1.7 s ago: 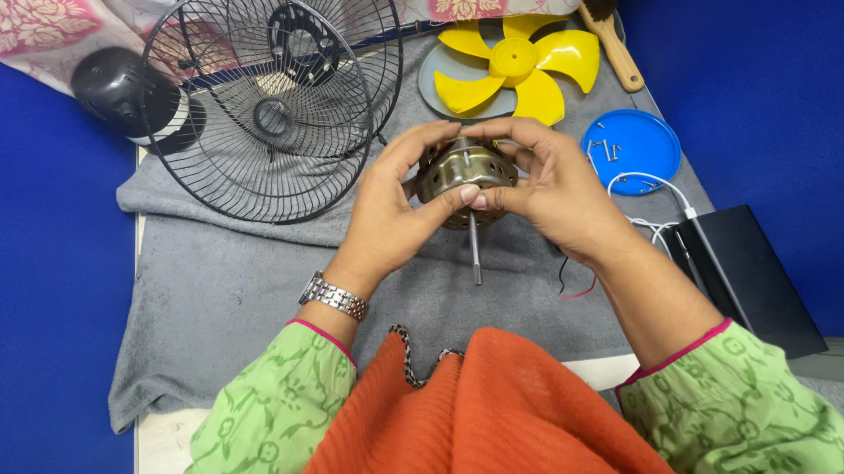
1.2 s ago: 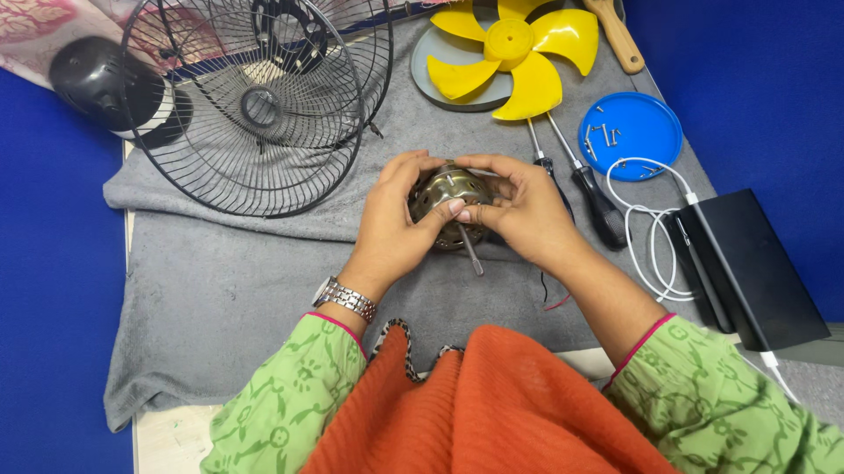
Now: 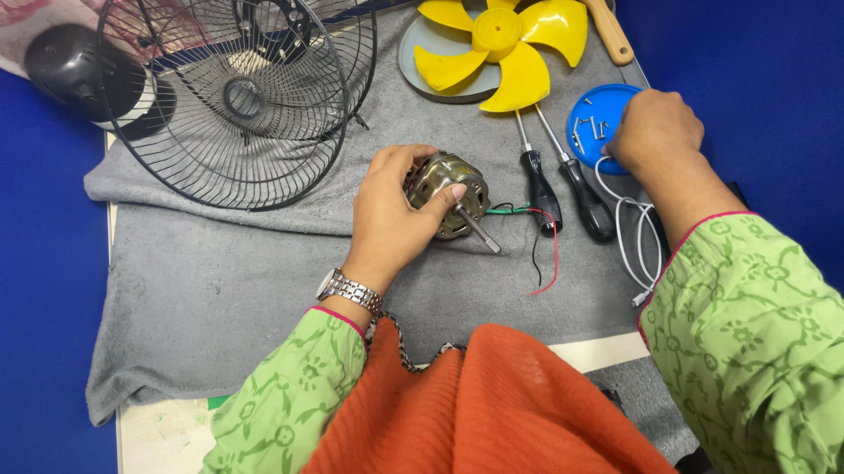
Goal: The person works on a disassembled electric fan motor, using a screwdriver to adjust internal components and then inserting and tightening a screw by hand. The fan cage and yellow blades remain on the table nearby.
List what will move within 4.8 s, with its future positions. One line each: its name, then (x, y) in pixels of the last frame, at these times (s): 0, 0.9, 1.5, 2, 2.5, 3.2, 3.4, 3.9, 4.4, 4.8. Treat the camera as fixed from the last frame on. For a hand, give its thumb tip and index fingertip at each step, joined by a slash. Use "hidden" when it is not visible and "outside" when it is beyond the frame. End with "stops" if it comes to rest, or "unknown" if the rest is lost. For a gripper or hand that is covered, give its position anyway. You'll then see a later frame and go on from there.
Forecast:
metal fan motor with shaft and wires: (446, 195) (451, 188) (438, 58) (416, 64) (407, 66) (399, 201) (401, 202) (411, 195) (416, 184) (412, 189)
small silver screw: hidden (540, 110) (507, 19) (464, 21) (470, 33) hidden hidden hidden hidden hidden
left hand: (459, 191)/(433, 155) (470, 185)/(438, 143) (505, 66)/outside (492, 91)/outside (477, 97)/outside (428, 210)/(384, 171) (430, 212)/(387, 174) (437, 190)/(407, 171) (445, 201)/(400, 155) (443, 202)/(391, 166)
right hand: (606, 151)/(633, 132) (544, 121)/(548, 109) (511, 26)/outside (481, 26)/outside (483, 46)/(491, 15) (428, 181)/(430, 176) (428, 182)/(430, 177) (445, 182)/(446, 179) (443, 157)/(447, 153) (433, 173)/(437, 161)

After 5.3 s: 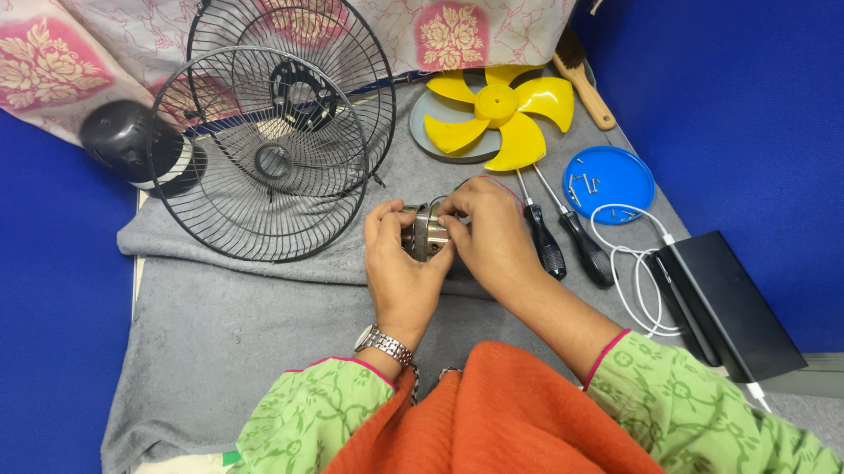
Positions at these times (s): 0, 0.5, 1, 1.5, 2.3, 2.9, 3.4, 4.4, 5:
metal fan motor with shaft and wires: (426, 232) (422, 236) (425, 244) (423, 245) stops
left hand: (449, 239)/(413, 219) (448, 246)/(410, 224) (454, 259)/(417, 232) (451, 258)/(414, 233) (449, 261)/(409, 236) stops
right hand: (446, 222)/(446, 212) (454, 233)/(439, 218) (453, 238)/(447, 228) (448, 239)/(448, 233) (458, 233)/(459, 230) (442, 241)/(446, 232) stops

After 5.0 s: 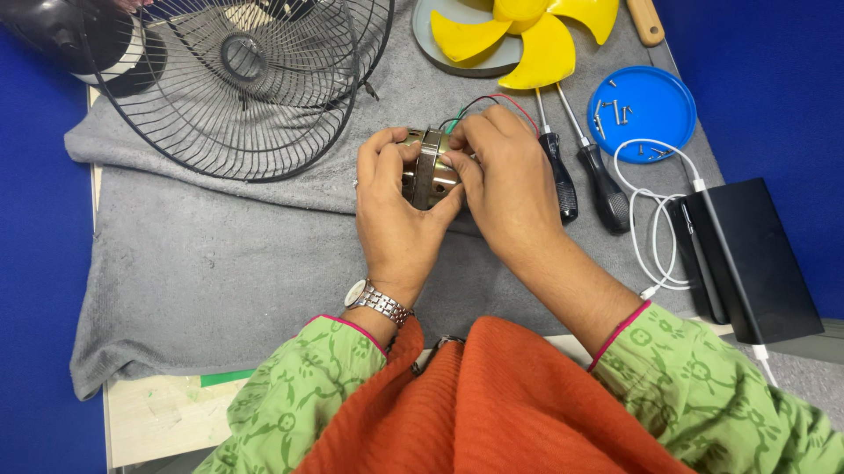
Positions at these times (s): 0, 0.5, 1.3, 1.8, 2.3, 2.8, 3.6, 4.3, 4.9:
right hand: (453, 156)/(462, 147) (450, 156)/(459, 147) (467, 141)/(458, 141) (459, 158)/(454, 144) (467, 156)/(474, 152) (457, 158)/(456, 146) (450, 161)/(452, 149) stops

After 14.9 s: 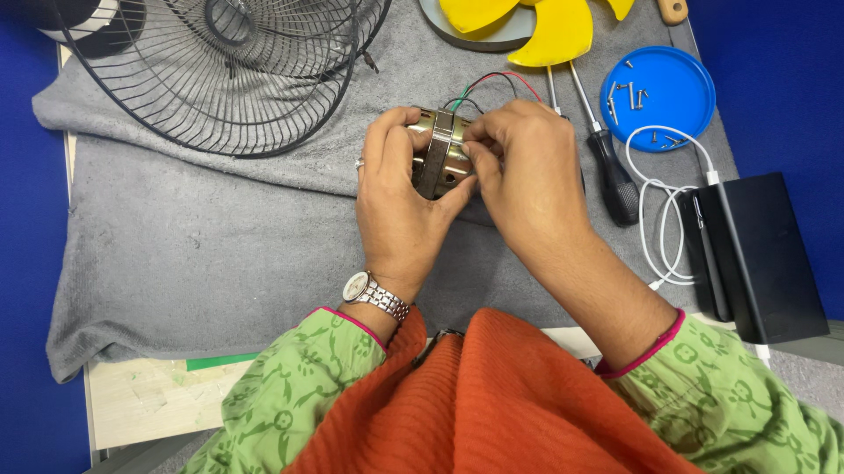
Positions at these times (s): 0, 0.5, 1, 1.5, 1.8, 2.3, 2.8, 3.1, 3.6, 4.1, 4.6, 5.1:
right hand: (473, 150)/(476, 139) (485, 157)/(471, 128) (496, 174)/(466, 133) (500, 175)/(466, 131) (504, 178)/(469, 134) (504, 174)/(467, 132) (499, 175)/(464, 136) (508, 171)/(473, 126) (468, 151)/(468, 138) (471, 153)/(477, 138) (483, 154)/(493, 147) (504, 174)/(500, 149)

